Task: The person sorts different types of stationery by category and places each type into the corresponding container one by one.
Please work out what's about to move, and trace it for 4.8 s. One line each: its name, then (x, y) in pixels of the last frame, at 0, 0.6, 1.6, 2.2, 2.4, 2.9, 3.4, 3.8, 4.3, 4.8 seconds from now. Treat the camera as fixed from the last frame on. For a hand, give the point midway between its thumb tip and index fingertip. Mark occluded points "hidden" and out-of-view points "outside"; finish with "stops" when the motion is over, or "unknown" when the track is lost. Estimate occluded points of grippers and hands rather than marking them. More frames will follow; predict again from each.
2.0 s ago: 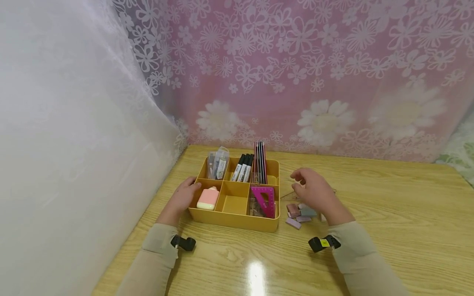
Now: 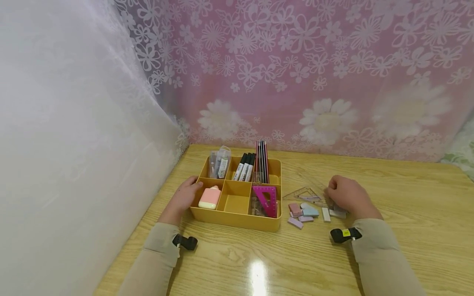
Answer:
clear straight ruler: (314, 181) (315, 158) (286, 174) (268, 186) (262, 187) stops
right hand: (332, 191) (318, 167) (285, 185) (279, 180) (279, 180) (299, 173) (318, 187) (322, 200) stops

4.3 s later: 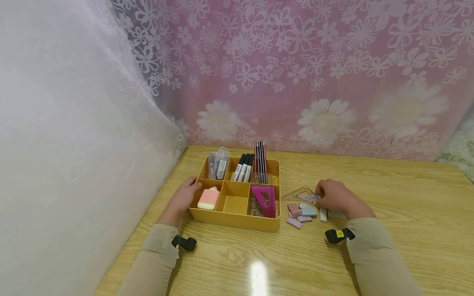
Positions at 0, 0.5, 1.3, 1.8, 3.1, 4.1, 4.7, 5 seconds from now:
clear set square with lavender stripe: (308, 196) (311, 194) (312, 177) (287, 177) (257, 203) stops
right hand: (321, 200) (319, 199) (314, 179) (294, 178) (278, 184) (298, 189) (298, 194) (299, 194)

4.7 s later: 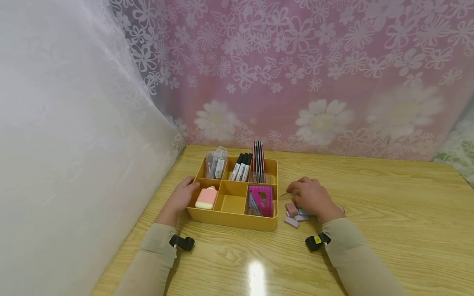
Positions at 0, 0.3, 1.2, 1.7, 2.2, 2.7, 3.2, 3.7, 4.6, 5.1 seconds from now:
clear amber-edged set square: (288, 194) (289, 195) (306, 176) (305, 180) (287, 182) (268, 199) (265, 205) stops
right hand: (295, 194) (297, 194) (313, 180) (307, 162) (293, 164) (276, 177) (287, 174) (296, 179) (292, 206) (294, 209)

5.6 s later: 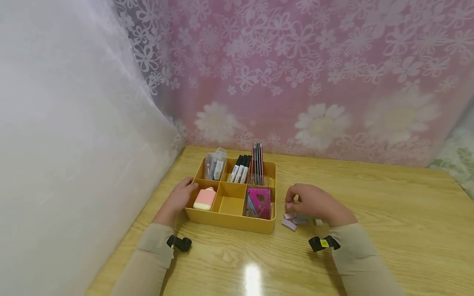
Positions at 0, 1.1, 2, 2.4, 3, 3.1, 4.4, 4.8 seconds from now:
dusty pink eraser: (290, 207) (242, 196) (232, 213) stops
light blue eraser: (303, 215) (303, 215) (303, 215) (303, 215) (304, 215) (304, 215) (248, 193) (233, 193)
right hand: (293, 205) (245, 197) (278, 195) (298, 205) (307, 215) (308, 215) (252, 193) (238, 193)

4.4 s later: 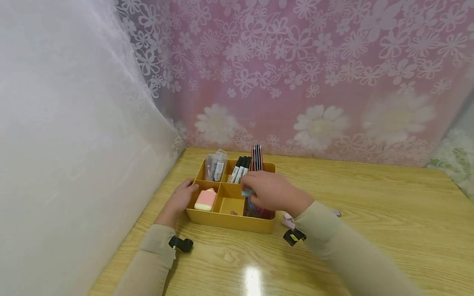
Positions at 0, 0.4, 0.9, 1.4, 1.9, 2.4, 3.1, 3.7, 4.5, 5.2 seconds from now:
light blue eraser: (248, 193) (233, 193) (236, 210) stops
pale grey eraser: hidden hidden hidden hidden (303, 212) (303, 212) (299, 209) (286, 201) (238, 193) (240, 206)
right hand: (252, 194) (238, 193) (240, 193) (259, 192) (290, 194) (303, 204) (303, 208) (290, 202) (242, 195) (248, 195)

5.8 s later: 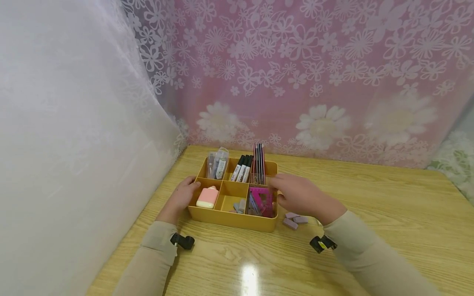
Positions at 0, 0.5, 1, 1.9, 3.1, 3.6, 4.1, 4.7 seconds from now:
white eraser: (320, 220) (320, 220) (318, 218) (313, 216) (250, 196) (236, 193) (231, 210) (231, 210)
right hand: (280, 194) (306, 202) (319, 216) (315, 214) (254, 196) (239, 194) (237, 192) (263, 194)

